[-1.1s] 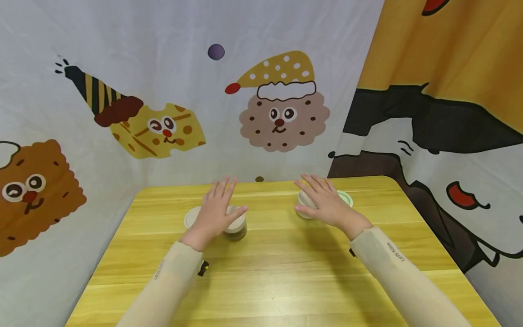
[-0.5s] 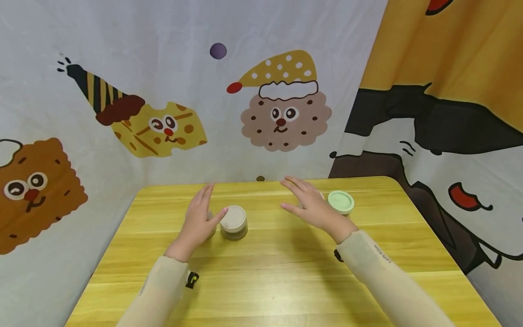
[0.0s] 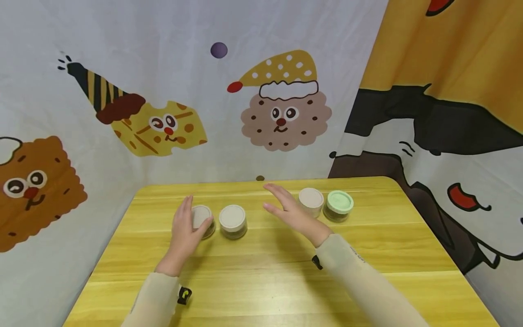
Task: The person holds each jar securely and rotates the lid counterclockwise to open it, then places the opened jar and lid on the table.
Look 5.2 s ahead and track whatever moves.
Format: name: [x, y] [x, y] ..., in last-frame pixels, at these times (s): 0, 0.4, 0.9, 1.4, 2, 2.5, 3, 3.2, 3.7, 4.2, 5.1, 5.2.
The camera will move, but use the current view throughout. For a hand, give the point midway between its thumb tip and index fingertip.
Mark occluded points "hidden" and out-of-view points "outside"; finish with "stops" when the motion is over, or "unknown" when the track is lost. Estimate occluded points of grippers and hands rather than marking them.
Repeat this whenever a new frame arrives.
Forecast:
clear jar of dark brown bits: [206, 231] [206, 231] [201, 229] [200, 229] [201, 230] [199, 224] [199, 220] [201, 218] [214, 213] [231, 212] [263, 218] [266, 219]
off-white round lid: [200, 216] [200, 216] [198, 217] [199, 217] [199, 217] [196, 212] [198, 207] [199, 205] [213, 200] [230, 198] [262, 204] [265, 205]
left hand: [201, 207] [191, 217] [196, 221] [200, 220] [204, 222] [201, 216] [202, 210] [205, 208] [218, 204] [235, 202] [267, 209] [271, 210]
right hand: [265, 195] [249, 199] [233, 202] [224, 203] [219, 205] [222, 201] [232, 197] [236, 197] [255, 193] [266, 190] [287, 188] [289, 189]

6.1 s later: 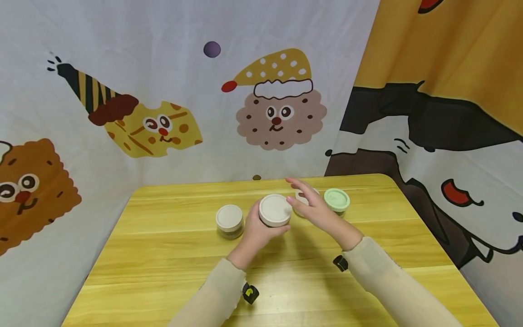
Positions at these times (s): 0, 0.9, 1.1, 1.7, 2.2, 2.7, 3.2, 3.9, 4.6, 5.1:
right hand: [288, 189] [282, 194] [277, 198] [266, 210] [267, 211] [267, 211] [268, 216] [267, 210] [266, 215] [267, 210]

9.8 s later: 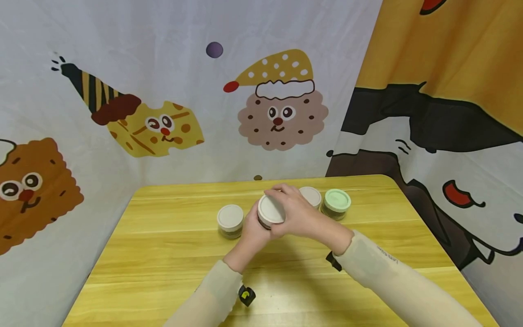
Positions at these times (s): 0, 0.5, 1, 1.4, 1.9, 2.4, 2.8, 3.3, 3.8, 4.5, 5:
off-white round lid: [272, 209] [284, 196] [318, 189] [343, 193] [364, 203] [363, 214] stops
right hand: [269, 212] [282, 197] [318, 189] [345, 193] [366, 202] [365, 213] [363, 214] [363, 215] [363, 215] [362, 210] [349, 191]

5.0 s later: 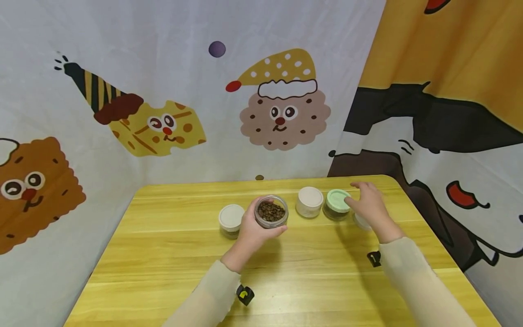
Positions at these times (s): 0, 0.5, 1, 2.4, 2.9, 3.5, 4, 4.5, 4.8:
clear jar of dark brown bits: [270, 213] [264, 212] [253, 211] [194, 215] [190, 221] stops
left hand: [280, 212] [272, 211] [261, 210] [203, 213] [196, 219] [194, 221] [190, 224] stops
right hand: [351, 191] [309, 182] [282, 186] [236, 194] [223, 202] [224, 204] stops

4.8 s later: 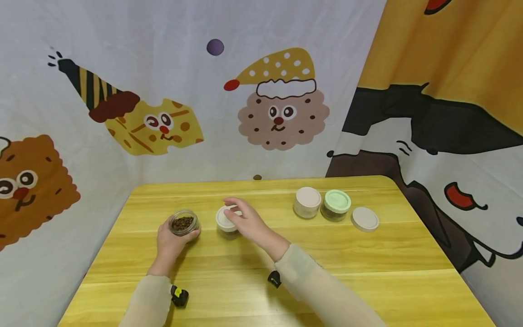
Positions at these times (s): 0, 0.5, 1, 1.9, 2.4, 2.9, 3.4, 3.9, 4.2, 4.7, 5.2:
clear jar with cream lid: [228, 222] [228, 222] [228, 222] [228, 222] [228, 222] [229, 220] [229, 220] [231, 220] [234, 219] [235, 216] [245, 214]
left hand: [186, 225] [182, 221] [181, 222] [213, 214] [226, 218] [231, 221] [233, 222] [234, 222] [237, 222] [239, 217] [251, 214]
right hand: [224, 205] [228, 205] [231, 202] [242, 196] [249, 196] [249, 200] [250, 202] [255, 198] [257, 198] [260, 195] [268, 192]

